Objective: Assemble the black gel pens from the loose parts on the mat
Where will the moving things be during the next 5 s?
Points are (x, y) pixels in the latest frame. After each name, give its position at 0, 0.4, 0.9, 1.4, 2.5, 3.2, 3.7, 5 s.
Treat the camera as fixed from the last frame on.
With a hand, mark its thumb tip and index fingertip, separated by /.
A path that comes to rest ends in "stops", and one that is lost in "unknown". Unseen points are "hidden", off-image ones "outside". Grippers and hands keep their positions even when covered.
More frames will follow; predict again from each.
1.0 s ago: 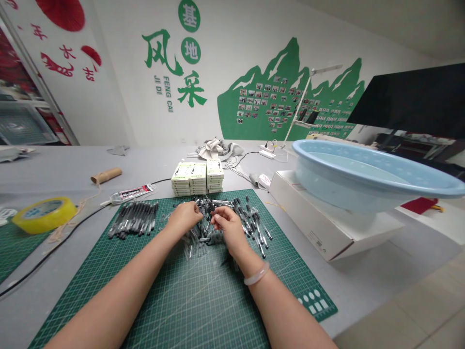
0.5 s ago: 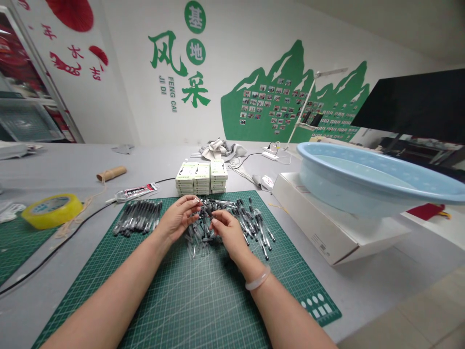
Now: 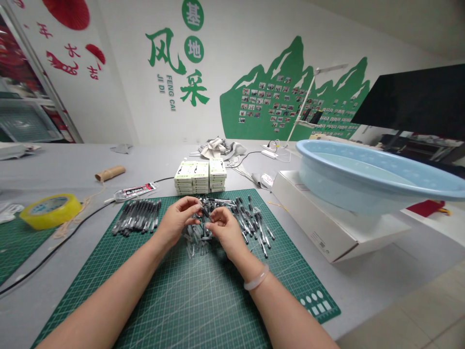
black gel pen: (207, 221) (204, 221) (202, 222) (205, 213) (147, 204) hidden hidden hidden
left hand: (202, 207)/(201, 205) (198, 209)/(199, 206) (197, 210)/(198, 207) (205, 214)/(210, 212) (152, 208)/(145, 210) (154, 234)/(147, 237) (183, 217)/(182, 214) (193, 223)/(198, 219)
right hand: (207, 224)/(211, 217) (205, 223)/(207, 221) (205, 220)/(203, 227) (208, 218)/(202, 223) (211, 218)/(210, 219) (218, 216)/(216, 215) (217, 222)/(211, 220) (224, 219)/(228, 217)

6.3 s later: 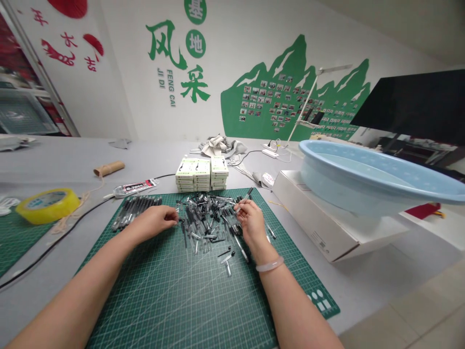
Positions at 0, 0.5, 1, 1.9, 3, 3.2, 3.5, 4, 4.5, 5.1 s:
black gel pen: (244, 200) (246, 199) (258, 198) (221, 217) (204, 226) (201, 222) (208, 217) (219, 206) (224, 203) (225, 203)
thin pen refill: hidden hidden (172, 241) (187, 205) (172, 191) (188, 202) hidden hidden hidden hidden
left hand: (177, 223)/(176, 225) (183, 241)/(175, 243) (174, 237)/(169, 240) (189, 206)/(190, 204) (178, 192)/(178, 192) (192, 205)/(194, 205) (194, 208)/(198, 203) (176, 219)/(177, 221) (177, 220)/(177, 222) (165, 218)/(167, 219)
right hand: (241, 206)/(242, 205) (243, 206)/(245, 204) (254, 203)/(256, 201) (221, 210)/(220, 211) (206, 226)/(201, 226) (204, 226)/(201, 226) (212, 221)/(208, 215) (221, 215)/(221, 211) (225, 212)/(225, 208) (225, 211)/(226, 207)

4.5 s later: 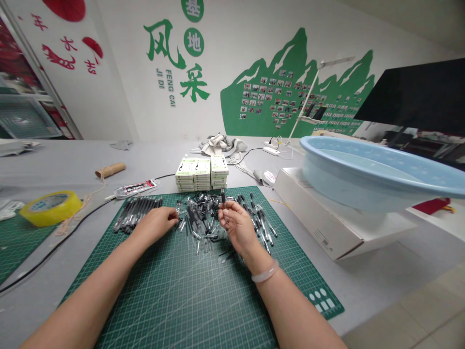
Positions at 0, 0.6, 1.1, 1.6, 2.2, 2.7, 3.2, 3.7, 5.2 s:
black gel pen: (223, 203) (224, 202) (238, 196) (245, 193) (240, 193) (239, 192) (213, 213) (207, 216) (200, 222)
left hand: (178, 220)/(178, 222) (166, 218)/(167, 220) (212, 252)/(216, 253) (226, 262)/(235, 238) (223, 218)/(223, 220) (220, 221)/(221, 224) (194, 202)/(193, 200) (201, 211)/(199, 208) (195, 213)/(196, 211)
right hand: (225, 212)/(225, 207) (225, 211)/(226, 206) (237, 205)/(237, 200) (243, 203)/(244, 199) (240, 204)/(240, 200) (238, 205)/(239, 200) (214, 216)/(213, 213) (210, 222)/(208, 217) (202, 225)/(199, 231)

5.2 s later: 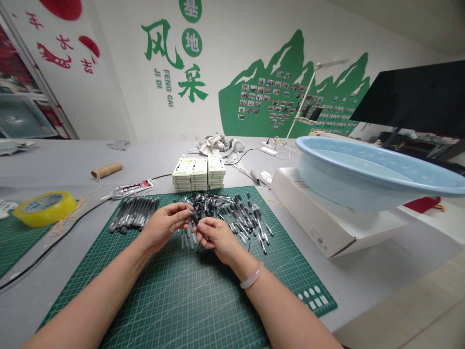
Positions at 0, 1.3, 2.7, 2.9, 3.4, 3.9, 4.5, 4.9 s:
black gel pen: (196, 221) (135, 202) hidden hidden hidden hidden hidden hidden
black gel pen: hidden hidden hidden hidden hidden (228, 231) (217, 227) (199, 222)
thin pen refill: hidden hidden hidden hidden (194, 218) (183, 210) (186, 212) (182, 210)
left hand: (191, 213)/(192, 210) (141, 206)/(135, 200) (202, 229)/(206, 226) (209, 238)/(216, 231) (199, 215)/(203, 215) (193, 212)/(195, 215) (189, 208)/(192, 210) (182, 204)/(186, 206)
right hand: (198, 224)/(195, 231) (208, 218)/(207, 218) (222, 224)/(224, 220) (225, 224)/(226, 221) (206, 227)/(206, 228) (230, 230)/(232, 227) (218, 226)/(217, 225) (203, 229)/(202, 225)

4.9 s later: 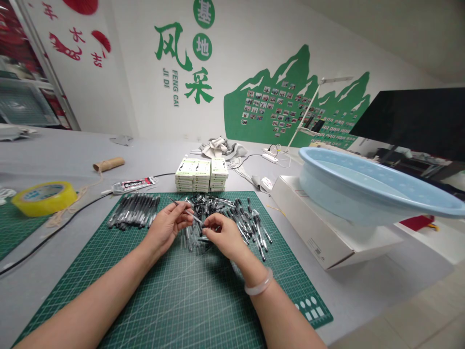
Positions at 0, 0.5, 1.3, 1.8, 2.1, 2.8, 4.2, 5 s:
black gel pen: (201, 224) (201, 223) (223, 214) (235, 218) (233, 219) (224, 216) (200, 225) (200, 221)
left hand: (186, 204)/(189, 206) (186, 204)/(189, 207) (196, 221)/(198, 221) (180, 216)/(183, 216) (196, 214)/(199, 214) (204, 212)/(202, 213) (197, 220)/(199, 218) (198, 217)/(201, 215)
right hand: (205, 231)/(204, 227) (205, 231)/(204, 228) (224, 210)/(224, 209) (237, 207)/(237, 208) (234, 208)/(234, 208) (225, 211)/(225, 210) (197, 232)/(203, 228) (202, 223)/(200, 233)

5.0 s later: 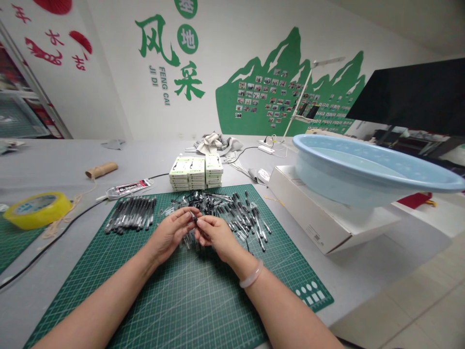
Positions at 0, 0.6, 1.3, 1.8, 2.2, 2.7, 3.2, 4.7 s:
black gel pen: (195, 219) (196, 221) (209, 227) (145, 209) hidden hidden hidden hidden
left hand: (192, 215)/(196, 213) (195, 216)/(199, 215) (205, 230)/(204, 230) (155, 210)/(152, 209) (149, 213)/(144, 215) (170, 212)/(169, 212) (194, 225)/(196, 225) (161, 199)/(164, 199)
right hand: (197, 221)/(197, 231) (198, 222)/(195, 231) (213, 209)/(212, 207) (214, 210)/(214, 209) (234, 202)/(232, 200) (226, 219)/(226, 217) (230, 220)/(228, 219) (202, 231)/(201, 231)

